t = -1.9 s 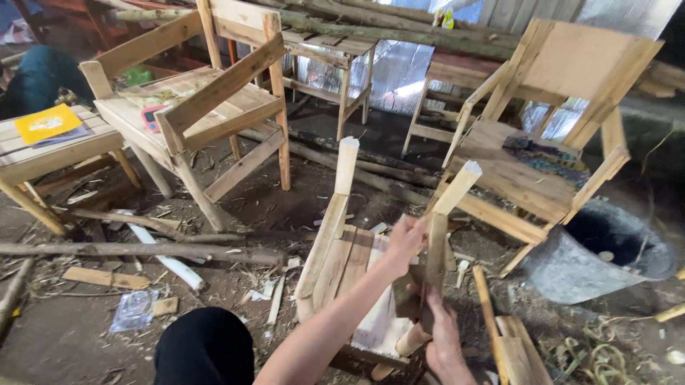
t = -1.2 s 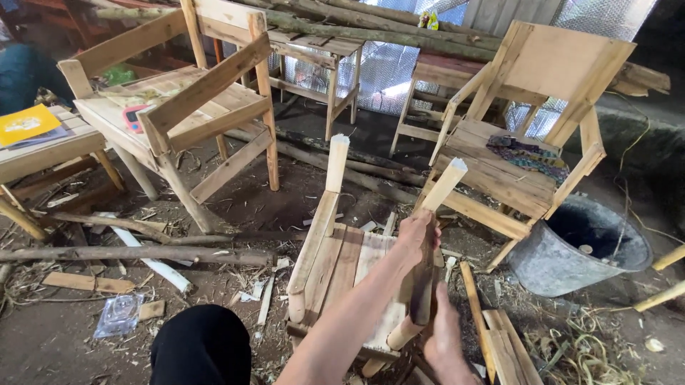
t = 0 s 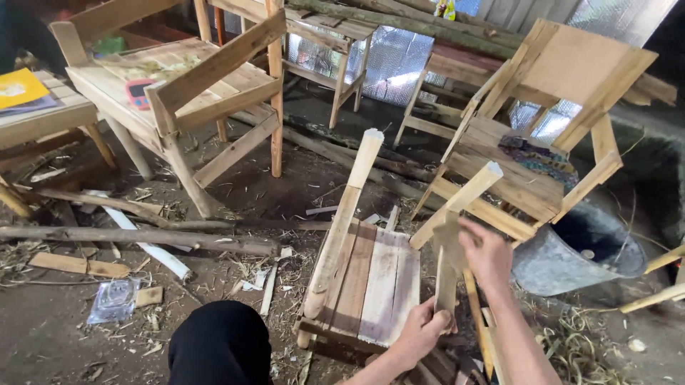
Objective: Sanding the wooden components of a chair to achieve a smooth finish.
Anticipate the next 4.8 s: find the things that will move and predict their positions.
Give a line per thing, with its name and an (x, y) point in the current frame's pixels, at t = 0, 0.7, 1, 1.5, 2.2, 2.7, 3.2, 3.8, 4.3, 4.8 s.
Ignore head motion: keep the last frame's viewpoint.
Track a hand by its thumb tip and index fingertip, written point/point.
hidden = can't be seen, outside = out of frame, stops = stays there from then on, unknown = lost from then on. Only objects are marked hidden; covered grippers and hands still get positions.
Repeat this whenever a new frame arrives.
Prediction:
sandpaper block: (451, 243) (445, 269) (447, 237) (448, 240) (443, 291) (443, 277) (441, 271) (444, 279) (443, 289) (446, 259)
right hand: (460, 239)/(457, 222) (466, 253)/(452, 245) (464, 231)/(450, 220) (465, 233)/(453, 232) (456, 263)/(441, 264) (462, 254)/(461, 269) (459, 252)/(439, 251) (468, 262)/(448, 263) (457, 269)/(437, 264) (464, 244)/(451, 249)

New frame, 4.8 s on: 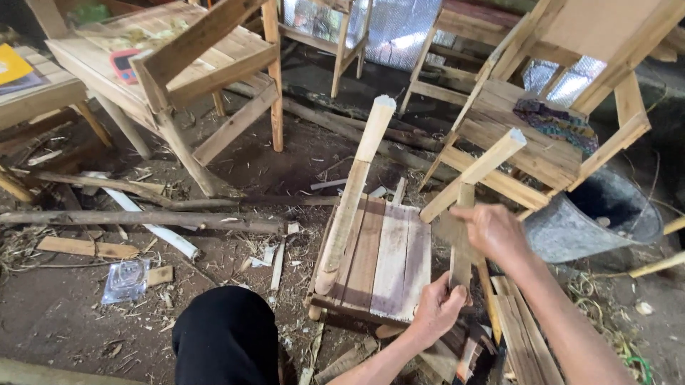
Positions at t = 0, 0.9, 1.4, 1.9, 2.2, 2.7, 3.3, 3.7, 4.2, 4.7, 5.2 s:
sandpaper block: (455, 233) (455, 227) (457, 217) (459, 208) (469, 255) (469, 233) (482, 230) (475, 197) (476, 202) stops
right hand: (475, 218)/(460, 223) (476, 218)/(455, 211) (476, 209)/(454, 203) (476, 202)/(456, 190) (478, 233)/(462, 221) (458, 245)/(479, 220) (463, 241)/(477, 218) (475, 215)/(465, 204) (475, 221)/(467, 211) (477, 229)/(470, 218) (473, 221)/(467, 213)

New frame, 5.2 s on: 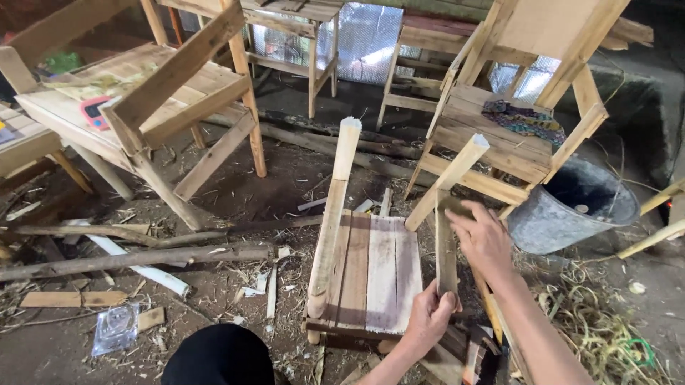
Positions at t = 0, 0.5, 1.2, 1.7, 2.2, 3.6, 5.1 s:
sandpaper block: (458, 209) (459, 214) (468, 242) (468, 242) (465, 236) (456, 233) (455, 197)
right hand: (455, 224)/(448, 217) (453, 228)/(447, 220) (467, 257)/(458, 249) (464, 252)/(457, 245) (461, 242)/(454, 236) (458, 236)/(449, 231) (457, 207)/(449, 201)

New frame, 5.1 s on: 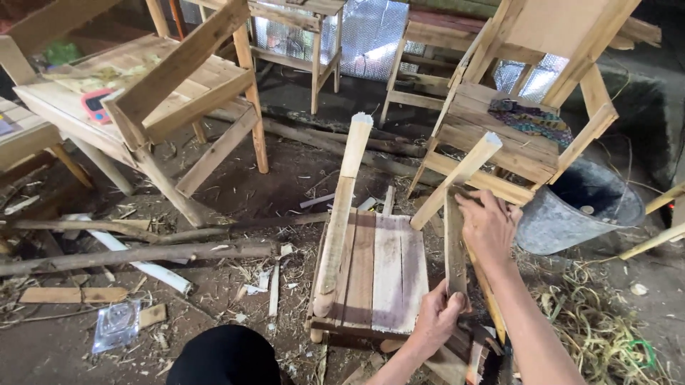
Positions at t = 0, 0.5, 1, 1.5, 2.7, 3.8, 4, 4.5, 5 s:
sandpaper block: (461, 196) (458, 200) (463, 220) (461, 201) (467, 186) (474, 185) (468, 193) (497, 223) (488, 246)
left hand: (458, 296)/(465, 298) (458, 295)/(464, 296) (459, 295)/(466, 294) (458, 297)/(465, 299) (457, 297)/(464, 299) (458, 299)/(466, 290) (457, 298)/(466, 292) (460, 299)/(467, 292) (454, 244)/(466, 255)
right hand: (464, 207)/(455, 199) (458, 214)/(452, 207) (461, 224)/(454, 215) (461, 213)/(454, 205) (458, 196)/(458, 196) (464, 187)/(467, 192) (467, 189)/(462, 190) (487, 222)/(493, 210) (499, 231)/(484, 234)

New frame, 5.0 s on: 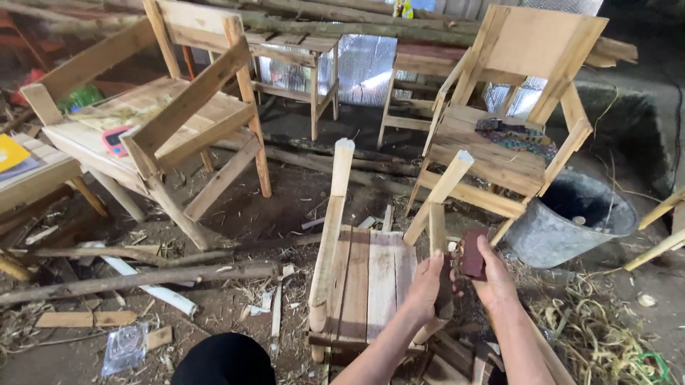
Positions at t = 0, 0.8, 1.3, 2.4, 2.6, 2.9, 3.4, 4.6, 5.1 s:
sandpaper block: (473, 253) (452, 235) (443, 213) (438, 217) (436, 245) (436, 225) (441, 229) (442, 218) (441, 239)
left hand: (438, 250)/(450, 261) (422, 244)/(445, 260) (422, 248)/(453, 278) (422, 252)/(453, 279) (420, 251)/(450, 270) stops
right hand: (481, 238)/(469, 242) (444, 254)/(451, 222) (442, 207)/(451, 214) (444, 210)/(453, 228) (440, 225)/(450, 240) (443, 216)/(451, 230) (444, 219)/(455, 234) (445, 213)/(456, 222) (446, 230)/(455, 243)

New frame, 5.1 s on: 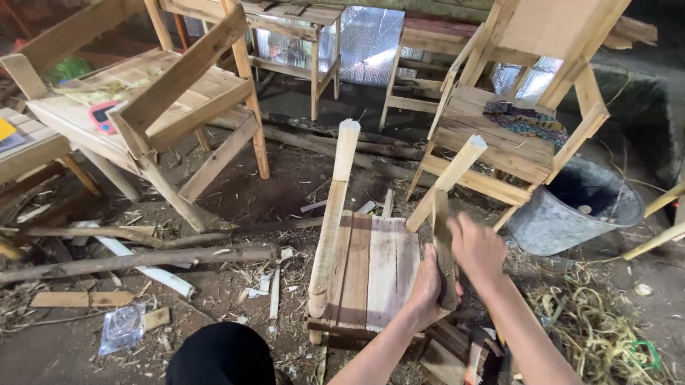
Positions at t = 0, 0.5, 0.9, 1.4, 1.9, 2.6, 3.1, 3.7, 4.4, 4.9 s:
sandpaper block: (446, 230) (450, 236) (448, 232) (450, 229) (448, 221) (446, 246) (447, 239) (452, 204) (445, 253) (449, 253)
left hand: (425, 243)/(454, 264) (442, 233)/(454, 256) (440, 233)/(446, 255) (438, 238)/(447, 257) (433, 245)/(457, 268) (426, 244)/(451, 273) (427, 243)/(453, 275) (434, 248)/(458, 276) (430, 242)/(453, 271) (429, 243)/(452, 270)
right hand: (453, 221)/(461, 235) (455, 234)/(467, 237) (450, 232)/(461, 239) (452, 228)/(464, 235) (452, 219)/(462, 227) (448, 235)/(459, 243) (450, 230)/(459, 239) (455, 202)/(463, 209) (449, 241)/(460, 248) (453, 240)/(459, 239)

